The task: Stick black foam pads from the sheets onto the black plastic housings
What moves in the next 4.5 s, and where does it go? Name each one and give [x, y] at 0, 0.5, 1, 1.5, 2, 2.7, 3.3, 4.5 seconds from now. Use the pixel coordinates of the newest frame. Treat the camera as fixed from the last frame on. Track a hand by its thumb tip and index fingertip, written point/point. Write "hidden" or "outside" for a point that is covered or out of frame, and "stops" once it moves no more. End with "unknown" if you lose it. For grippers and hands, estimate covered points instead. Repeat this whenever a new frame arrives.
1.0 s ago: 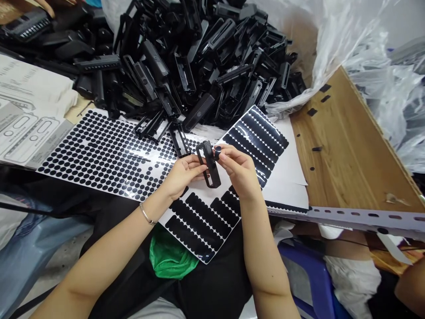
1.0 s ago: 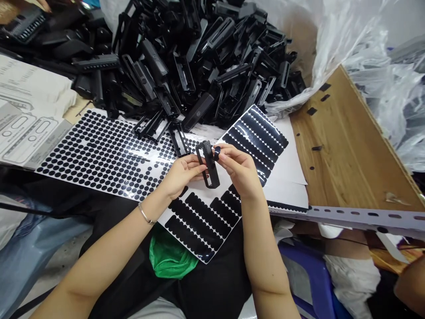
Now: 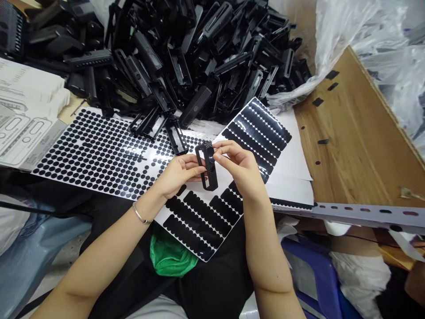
black plastic housing: [207, 166] [205, 165] [206, 167] [208, 168] [208, 169] [209, 176] [176, 226] hidden
left hand: [213, 167]/[208, 163] [211, 169]/[207, 161] [212, 170]/[209, 165] [212, 170]/[210, 163] [213, 171]/[209, 167] [210, 181]/[208, 177] [177, 150]/[182, 139] [184, 143]/[181, 138]
right hand: [213, 153]/[215, 159] [210, 154]/[213, 159] [211, 157]/[215, 163] [213, 157]/[217, 164] [214, 154]/[244, 126] [203, 180]/[202, 152] [170, 246]/[162, 222] [184, 189]/[182, 189]

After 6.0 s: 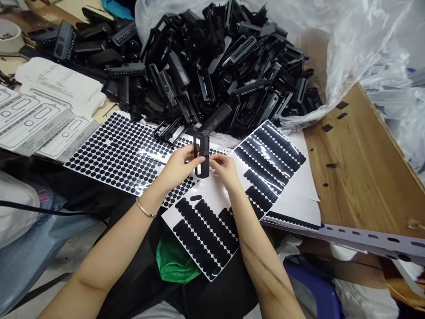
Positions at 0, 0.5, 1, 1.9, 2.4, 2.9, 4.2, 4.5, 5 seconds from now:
black plastic housing: [202, 155] [208, 162] [210, 163] [212, 162] [214, 165] [198, 155] [230, 180] stops
oblong black foam pad: [195, 198] [195, 198] [195, 198] [195, 198] [195, 198] [192, 198] [225, 169] stops
left hand: [207, 157]/[209, 153] [216, 165]/[212, 162] [217, 167]/[212, 163] [220, 167]/[213, 164] [218, 169]/[213, 165] [200, 151]/[200, 145] [224, 181]/[220, 174] stops
right hand: [208, 158]/[208, 161] [214, 160]/[212, 166] [214, 159]/[213, 170] [213, 160]/[215, 167] [211, 162]/[211, 156] [193, 201]/[188, 199] [227, 170]/[227, 178] [225, 171]/[225, 177] [225, 169]/[225, 175]

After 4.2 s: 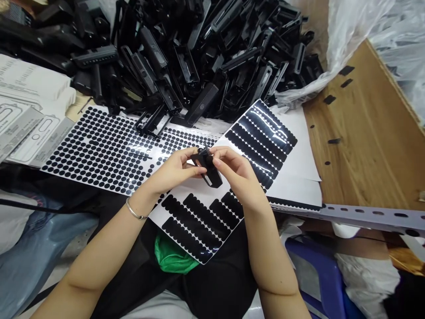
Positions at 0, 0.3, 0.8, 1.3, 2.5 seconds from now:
left hand: [211, 169]/[207, 163] [210, 172]/[208, 164] [211, 171]/[207, 164] [209, 171]/[201, 166] [215, 168]/[198, 171]
right hand: [212, 157]/[213, 166] [210, 158]/[211, 165] [210, 157]/[211, 163] [209, 158]/[209, 162] [204, 162]/[219, 172]

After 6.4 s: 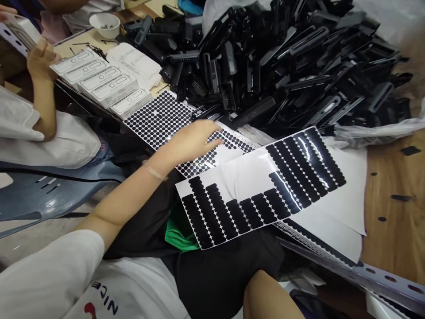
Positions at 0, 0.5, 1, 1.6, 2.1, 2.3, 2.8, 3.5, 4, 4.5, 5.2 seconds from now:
black plastic housing: [211, 113] [211, 113] [215, 131] [218, 132] [227, 134] [229, 131] [227, 130] [227, 129] [233, 133] [225, 128] [225, 147]
sheet of oblong black foam pads: [259, 187] [259, 187] [259, 187] [259, 187] [259, 187] [259, 187] [259, 187] [259, 187] [259, 187] [249, 190] [267, 177]
left hand: [218, 144]/[222, 138] [211, 121]/[212, 122] [218, 127]/[217, 126] [222, 131]/[221, 131] [231, 136]/[227, 133] [233, 138]/[228, 133] [233, 137]/[226, 133] [232, 141]/[226, 137] [232, 144]/[229, 138] [227, 129]/[223, 126] [227, 150]/[226, 144]

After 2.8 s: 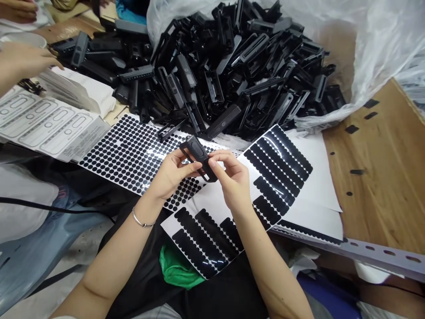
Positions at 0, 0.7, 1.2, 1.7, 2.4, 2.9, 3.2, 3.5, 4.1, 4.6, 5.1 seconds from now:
black plastic housing: [199, 159] [199, 158] [207, 164] [195, 160] [203, 168] [202, 169] [203, 169] [198, 168] [210, 164] [215, 169] [230, 175]
sheet of oblong black foam pads: [238, 198] [238, 198] [238, 198] [237, 205] [250, 184] [253, 186] [254, 188] [252, 189] [258, 189] stops
oblong black foam pad: hidden hidden hidden hidden hidden hidden hidden hidden [233, 170] [267, 159] [228, 165]
left hand: [207, 163]/[200, 156] [208, 166]/[201, 160] [209, 172]/[204, 163] [198, 158]/[194, 150] [205, 168]/[203, 161] [203, 168]/[203, 160] [205, 167]/[204, 162] [201, 166]/[201, 160] [212, 160]/[197, 161] [215, 169]/[203, 161] [224, 179]/[215, 170]
right hand: [209, 158]/[209, 165] [209, 162]/[211, 168] [206, 164]/[203, 161] [208, 229]/[195, 207] [216, 185]/[209, 175] [216, 181]/[215, 184] [222, 176]/[217, 180] [212, 171]/[207, 174] [236, 166]/[236, 172] [266, 158]/[264, 163] [232, 166]/[229, 173]

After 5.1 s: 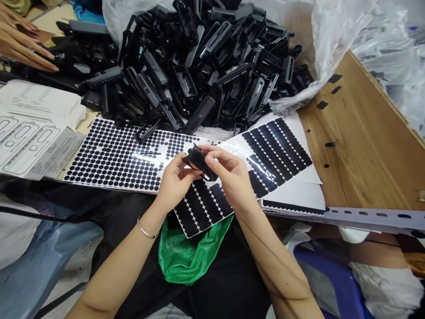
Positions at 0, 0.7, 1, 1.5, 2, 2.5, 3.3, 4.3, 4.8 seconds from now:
black plastic housing: [201, 164] [200, 165] [200, 166] [199, 166] [206, 172] [210, 182] [204, 181] hidden hidden
oblong black foam pad: hidden hidden hidden hidden hidden hidden hidden [238, 146] [222, 140]
left hand: [204, 170]/[195, 163] [202, 171]/[194, 163] [204, 171]/[194, 162] [203, 172]/[196, 166] [207, 178]/[198, 176] [211, 186]/[209, 173] [203, 182]/[200, 171] unknown
right hand: [204, 155]/[205, 164] [203, 156]/[204, 164] [203, 157]/[204, 164] [202, 160]/[206, 166] [209, 158]/[206, 148] [209, 162]/[213, 160] [207, 198]/[207, 137] [241, 149]/[239, 151] [226, 143]/[225, 144]

